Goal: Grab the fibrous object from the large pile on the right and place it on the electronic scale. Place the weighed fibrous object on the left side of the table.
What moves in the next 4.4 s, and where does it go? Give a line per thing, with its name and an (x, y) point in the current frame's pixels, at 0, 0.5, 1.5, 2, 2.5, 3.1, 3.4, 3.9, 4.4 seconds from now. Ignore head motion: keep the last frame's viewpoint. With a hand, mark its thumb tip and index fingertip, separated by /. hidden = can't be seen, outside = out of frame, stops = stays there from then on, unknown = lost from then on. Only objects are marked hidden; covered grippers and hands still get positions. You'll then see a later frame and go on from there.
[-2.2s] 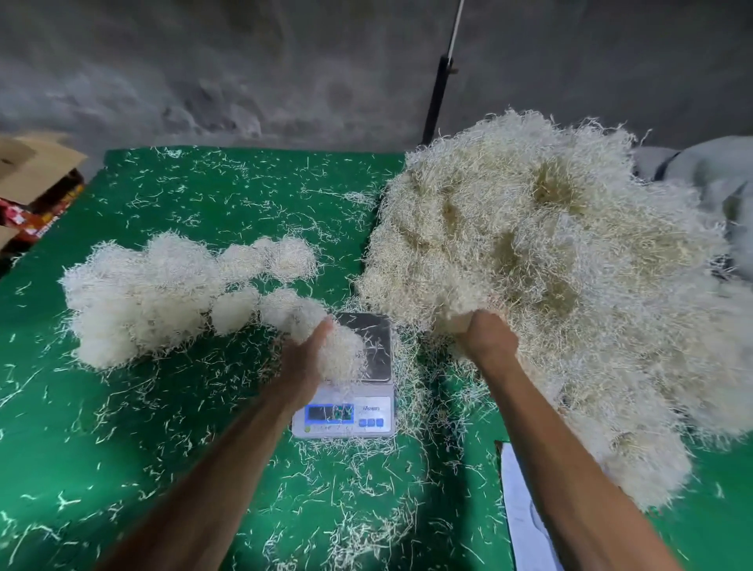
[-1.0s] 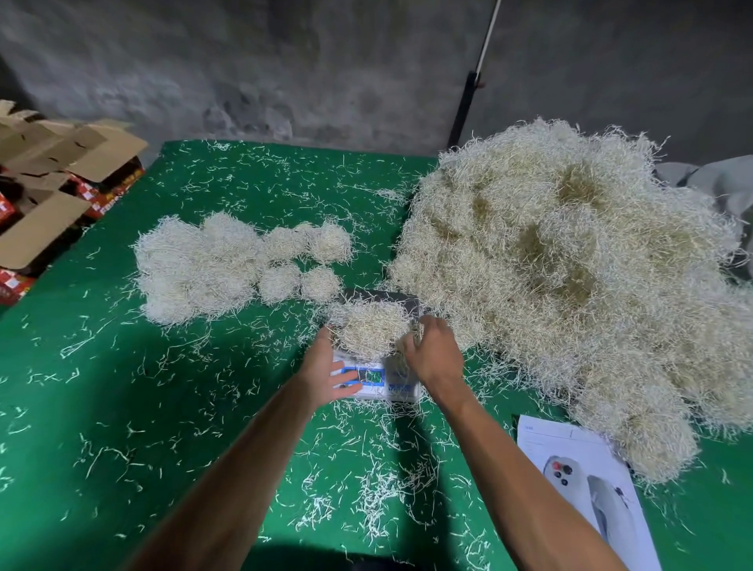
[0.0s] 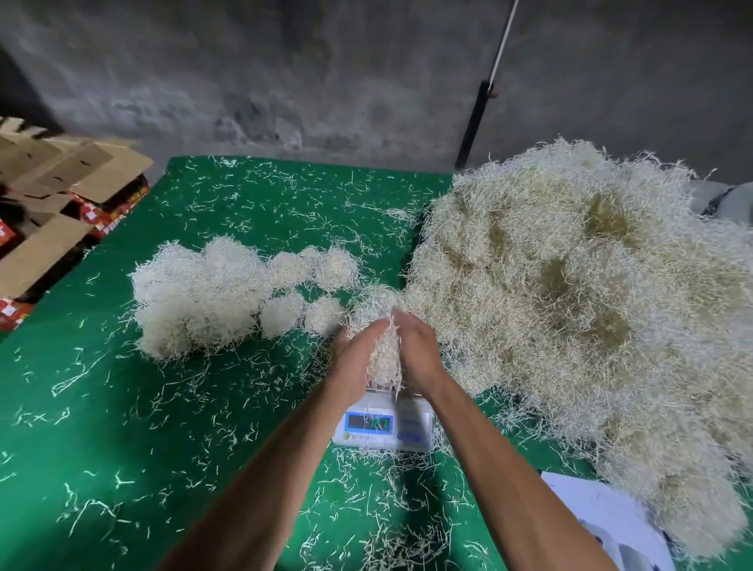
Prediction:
clump of pale shredded fibers: (379, 336) (383, 358) (385, 340) (382, 360) (382, 360) (368, 343) (329, 325) (316, 303) (279, 342)
left hand: (393, 316)/(345, 323) (380, 349)/(383, 345) (363, 352)/(348, 361) (349, 371)/(341, 376) (331, 371)/(327, 378) (350, 348)/(348, 351) (326, 337)/(340, 335) (338, 353)/(325, 340) (252, 331)/(287, 346)
right hand: (397, 307)/(381, 325) (524, 313)/(528, 323) (414, 345)/(416, 334) (427, 353)/(439, 341) (420, 362)/(435, 345) (377, 335)/(384, 340) (324, 316)/(326, 325) (294, 311)/(297, 294) (254, 354)/(237, 326)

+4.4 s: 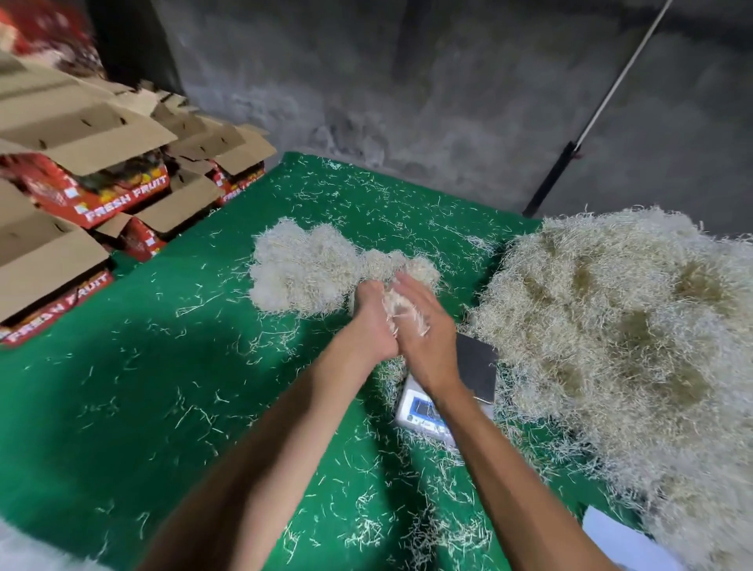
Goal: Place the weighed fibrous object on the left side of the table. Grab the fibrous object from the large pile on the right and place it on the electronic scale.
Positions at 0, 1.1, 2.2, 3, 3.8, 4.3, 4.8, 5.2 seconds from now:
clump of pale shredded fibers: (400, 311) (398, 293) (376, 270) stops
clump of pale shredded fibers: hidden hidden (533, 422) (526, 467) (515, 415) (485, 432) (433, 377) (435, 341)
left hand: (386, 294)/(400, 317) (367, 308)/(364, 329) (537, 399)/(539, 408) (534, 427)/(508, 436) (545, 394)/(540, 412) (517, 411)/(507, 416) (444, 351)/(446, 370) (422, 319)/(444, 337)
right hand: (398, 308)/(387, 284) (396, 297)/(418, 283) (571, 391)/(562, 393) (571, 429)/(572, 419) (549, 396)/(536, 415) (547, 377)/(535, 373) (550, 387)/(568, 412) (541, 437)/(562, 442)

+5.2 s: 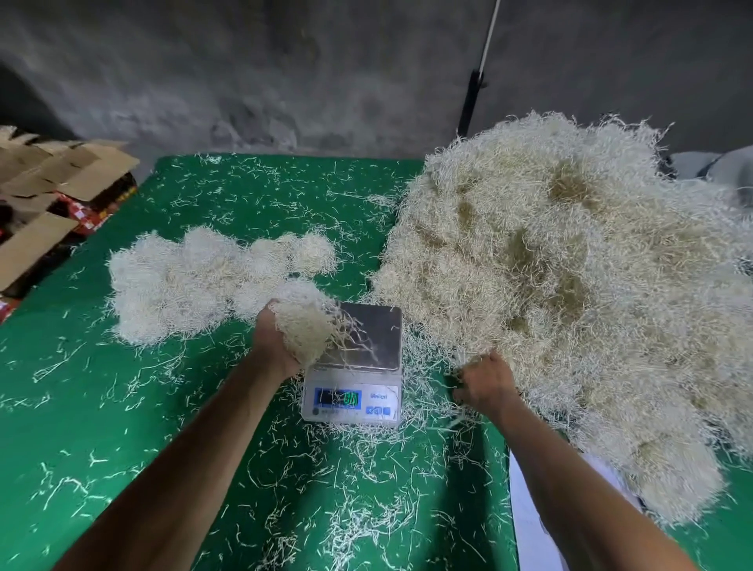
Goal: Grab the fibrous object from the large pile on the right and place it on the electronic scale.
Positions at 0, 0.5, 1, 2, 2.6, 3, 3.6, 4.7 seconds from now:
clump of pale shredded fibers: (304, 325) (347, 313) (348, 317) (352, 328) (352, 328) (352, 328) (363, 313) (396, 336)
left hand: (283, 305)/(302, 320) (330, 290)/(355, 294) (319, 304)/(327, 313) (304, 321)/(311, 334) (289, 342)/(308, 350) (293, 326)/(292, 340) (368, 300)/(368, 306) (375, 322)/(392, 328)
right hand: (455, 386)/(478, 385) (371, 293)/(396, 285) (392, 297)/(396, 314) (408, 304)/(399, 320) (417, 310)/(413, 330) (397, 306)/(395, 323) (380, 285)/(374, 314) (467, 298)/(438, 317)

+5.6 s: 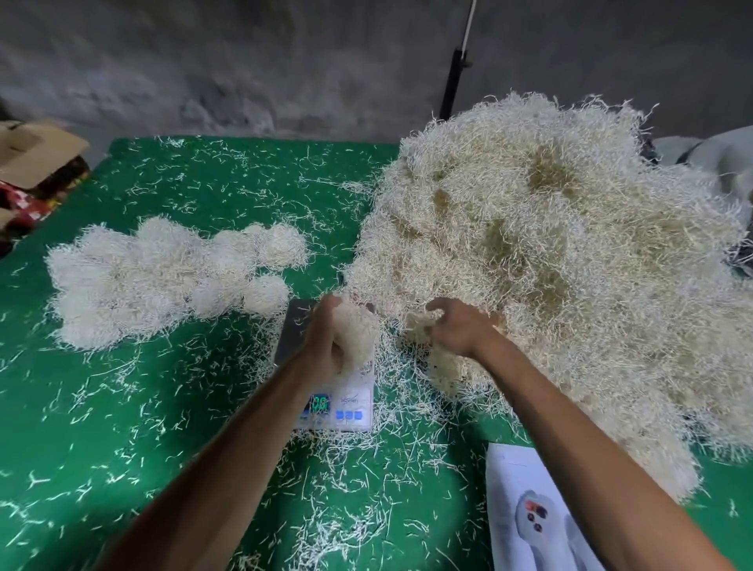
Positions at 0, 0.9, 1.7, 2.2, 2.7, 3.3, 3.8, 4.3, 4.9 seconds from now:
clump of pale shredded fibers: (352, 334) (333, 339) (320, 333) (320, 333) (328, 316) (381, 340) (368, 337) (355, 334) (347, 352)
left hand: (345, 298)/(353, 307) (301, 322)/(303, 352) (246, 338)/(269, 355) (256, 327)/(255, 342) (343, 316)/(322, 323) (382, 334)/(381, 335) unknown
right hand: (425, 331)/(426, 316) (368, 320)/(374, 309) (386, 331)/(392, 326) (389, 325)/(400, 317) (343, 336)/(346, 331) (427, 323)/(427, 326) (407, 362)/(419, 369) (448, 297)/(463, 304) (367, 307)/(363, 319)

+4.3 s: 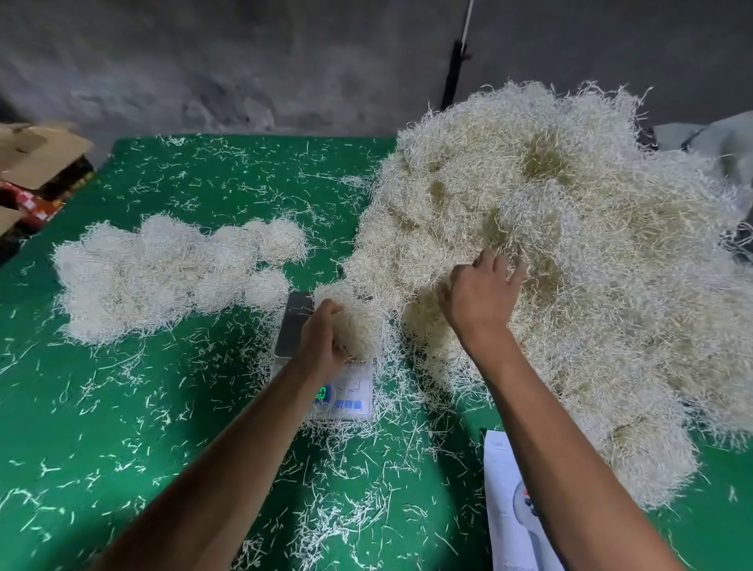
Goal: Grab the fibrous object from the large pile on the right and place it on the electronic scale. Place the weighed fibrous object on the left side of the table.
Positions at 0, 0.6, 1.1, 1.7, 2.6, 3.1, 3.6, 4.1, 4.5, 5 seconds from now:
clump of pale shredded fibers: (352, 324) (345, 341) (309, 343) (321, 324) (314, 325) (314, 325) (318, 317) (290, 314) (256, 324) (247, 345)
left hand: (343, 308)/(344, 315) (350, 320)/(354, 327) (295, 309)/(318, 323) (300, 305)/(314, 321) (250, 310)/(269, 312) (237, 319)/(252, 319) (303, 314)/(306, 315) (284, 335)/(290, 319) (211, 327)/(244, 332) (154, 356)/(223, 361)
right hand: (443, 286)/(459, 293) (364, 297)/(360, 309) (455, 280)/(449, 284) (335, 316)/(343, 318) (368, 293)/(389, 287) (372, 306)/(387, 288) (302, 313)/(312, 315) (229, 303)/(261, 310) (171, 312)/(193, 293) (167, 302)/(176, 348)

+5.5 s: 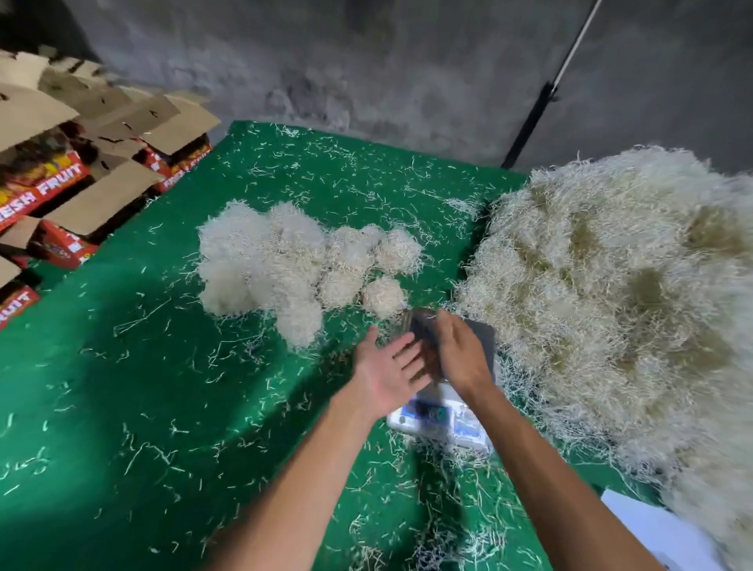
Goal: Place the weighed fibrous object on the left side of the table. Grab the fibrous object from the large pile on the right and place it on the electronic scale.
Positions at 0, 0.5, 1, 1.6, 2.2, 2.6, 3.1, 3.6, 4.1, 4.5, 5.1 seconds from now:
clump of pale shredded fibers: hidden hidden (554, 439) (501, 425) (500, 402) (528, 405) (545, 369) (463, 329) (462, 325) (454, 350) (456, 346)
left hand: (373, 326)/(416, 339) (506, 346)/(523, 367) (560, 400)/(538, 415) (491, 406)/(473, 415) (543, 380)/(473, 363) (570, 386)/(508, 369) (563, 346)/(542, 351) (455, 300)/(463, 310) (457, 319)/(441, 289) (452, 323)/(433, 330) (433, 330)/(399, 319)
right hand: (441, 310)/(426, 319) (540, 388)/(548, 372) (598, 410)/(566, 428) (547, 379)/(517, 376) (521, 411)/(529, 407) (578, 367)/(576, 364) (555, 324)/(554, 322) (588, 329)/(603, 328) (541, 307)/(572, 316) (478, 349)/(475, 345) (520, 309)/(504, 324)

